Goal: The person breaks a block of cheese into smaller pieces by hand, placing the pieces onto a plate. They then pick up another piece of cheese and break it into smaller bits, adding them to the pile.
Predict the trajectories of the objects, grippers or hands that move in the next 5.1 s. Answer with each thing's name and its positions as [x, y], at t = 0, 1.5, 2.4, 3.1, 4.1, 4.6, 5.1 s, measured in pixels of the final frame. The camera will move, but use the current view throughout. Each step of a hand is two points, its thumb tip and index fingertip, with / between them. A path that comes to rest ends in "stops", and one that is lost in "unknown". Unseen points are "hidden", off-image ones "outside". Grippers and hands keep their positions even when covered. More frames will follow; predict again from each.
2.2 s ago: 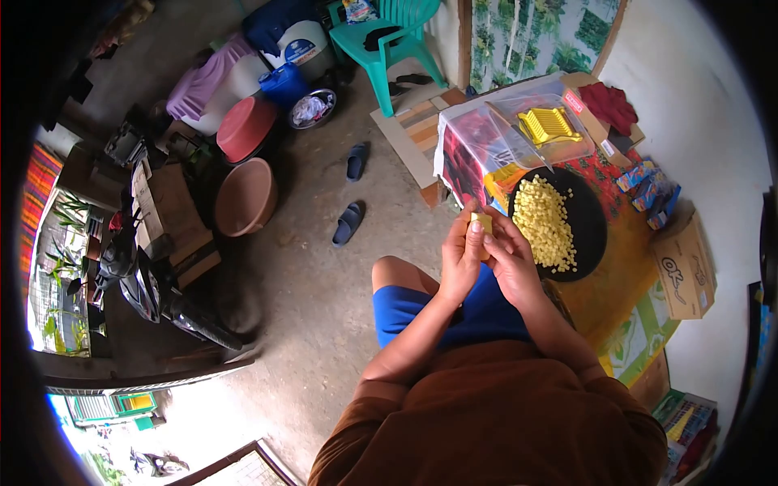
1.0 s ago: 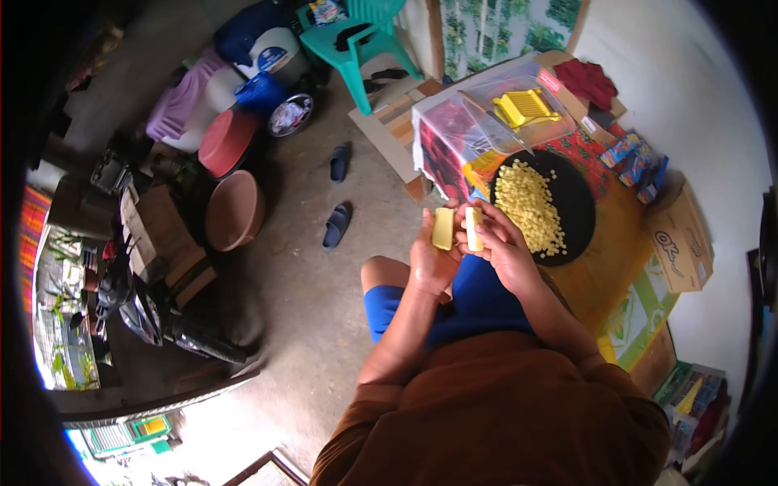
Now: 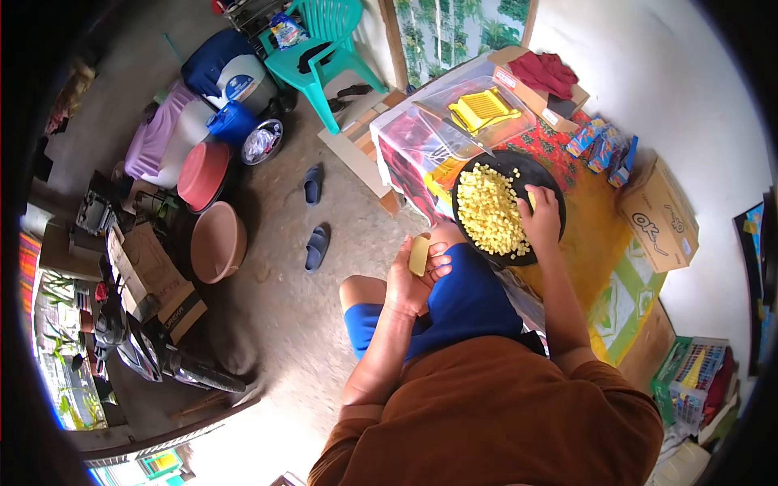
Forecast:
long yellow cheese slab: [419, 255] [413, 253] [442, 237] [453, 237] [471, 230] [471, 239] [470, 247]
left hand: [406, 238]/[430, 237] [402, 238]/[423, 236] [419, 227]/[442, 221] [437, 237]/[448, 240] [430, 240]/[445, 234] [434, 249]/[440, 238] [433, 251]/[436, 238]
right hand: [523, 202]/[530, 189] [443, 419]/[473, 423] [449, 239]/[447, 223] [460, 229]/[448, 223] [451, 240]/[457, 227] [449, 246]/[455, 232] [448, 251]/[452, 237]

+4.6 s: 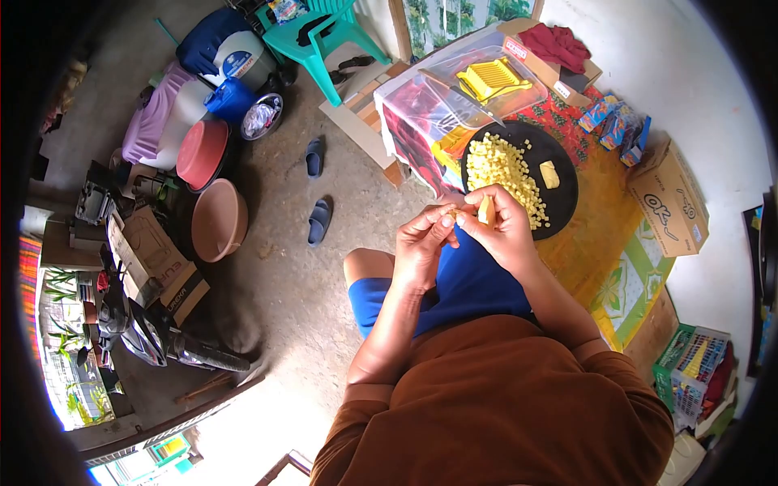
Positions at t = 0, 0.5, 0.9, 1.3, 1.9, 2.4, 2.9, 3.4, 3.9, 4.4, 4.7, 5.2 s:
long yellow cheese slab: [486, 210] [486, 219] [480, 227] [492, 215] [585, 189] [564, 191] [534, 200] [521, 190] [518, 190] [511, 202] [516, 202] [542, 199]
left hand: [446, 220]/[452, 208] [444, 222]/[448, 209] [449, 221]/[452, 206] [447, 209]/[451, 202] [519, 193]/[515, 191] [525, 182]/[522, 178] [503, 189]/[505, 188] [476, 186]/[485, 184] [486, 187]/[495, 188] [499, 191]/[502, 193] [498, 193]/[502, 193] [516, 207]/[518, 200]
right hand: [462, 217]/[469, 202] [462, 222]/[466, 207] [465, 228]/[466, 208] [470, 216]/[474, 200] [566, 184]/[571, 176] [545, 193]/[547, 186] [525, 186]/[517, 182] [525, 192]/[516, 176] [521, 198]/[516, 178] [515, 210]/[509, 190] [524, 208]/[511, 188] [525, 194]/[524, 185]

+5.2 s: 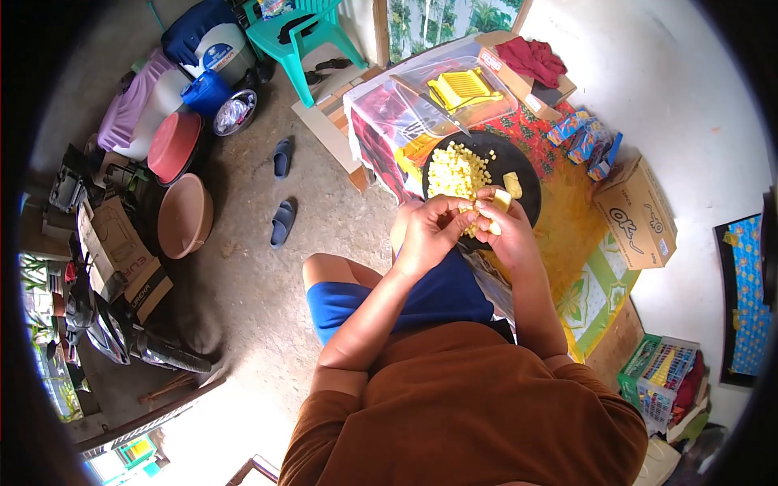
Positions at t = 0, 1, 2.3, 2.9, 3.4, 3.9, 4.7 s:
long yellow cheese slab: [500, 209] [496, 210] [493, 226] [475, 227] [476, 225] [484, 223] [483, 226]
left hand: [472, 216]/[475, 209] [467, 215]/[474, 204] [444, 205]/[461, 219] [412, 184]/[449, 183] [406, 187]/[441, 177] [433, 195]/[454, 191] [446, 214]/[457, 205]
right hand: [483, 203]/[482, 194] [477, 204]/[476, 197] [467, 224]/[468, 209] [456, 221]/[454, 207] [453, 218]/[455, 205] [461, 217]/[465, 206] [462, 217]/[459, 201]

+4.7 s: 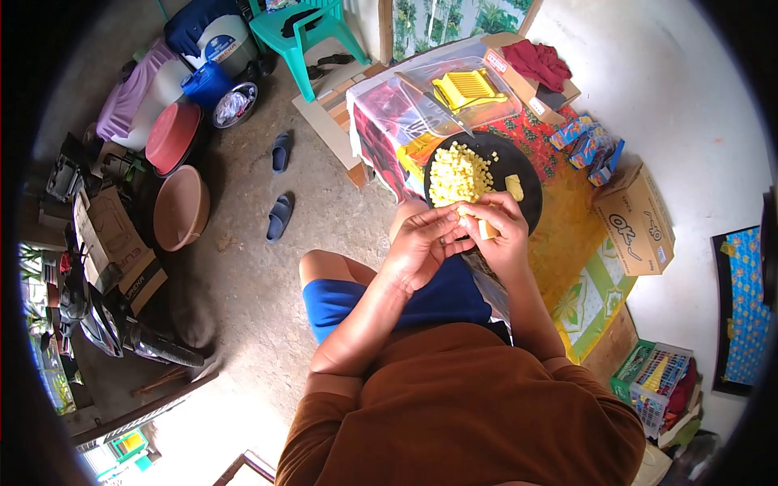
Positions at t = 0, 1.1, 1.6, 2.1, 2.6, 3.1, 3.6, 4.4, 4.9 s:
long yellow cheese slab: [487, 228] [476, 232] [476, 237] [494, 190] [500, 188] [475, 200] [461, 208] stops
left hand: [451, 216]/[463, 207] [443, 217]/[453, 218] [438, 217]/[449, 220] [435, 219]/[442, 222] [435, 219]/[442, 221] [444, 217]/[449, 216] [450, 229]/[453, 222] [446, 226]/[453, 222] [446, 225]/[452, 225]
right hand: [467, 219]/[465, 203] [453, 225]/[453, 207] [449, 228]/[451, 212] [485, 189]/[486, 179] [489, 191]/[492, 177] [485, 198]/[480, 177] [471, 206]/[468, 180] [463, 217]/[467, 178] [462, 219]/[467, 176]

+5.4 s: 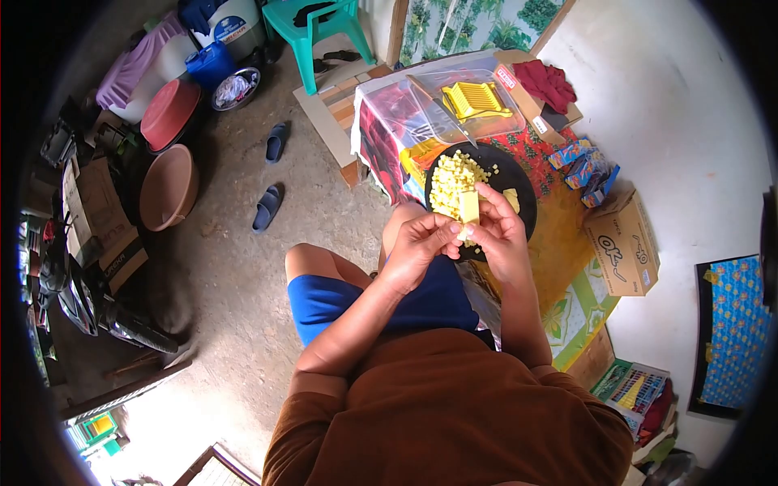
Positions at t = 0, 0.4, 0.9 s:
long yellow cheese slab: [469, 210] [479, 215] [481, 238]
left hand: [452, 226]/[459, 230] [440, 217]/[451, 221] [440, 214]/[448, 219]
right hand: [468, 226]/[478, 184] [486, 217]/[479, 186] [460, 234]/[460, 219]

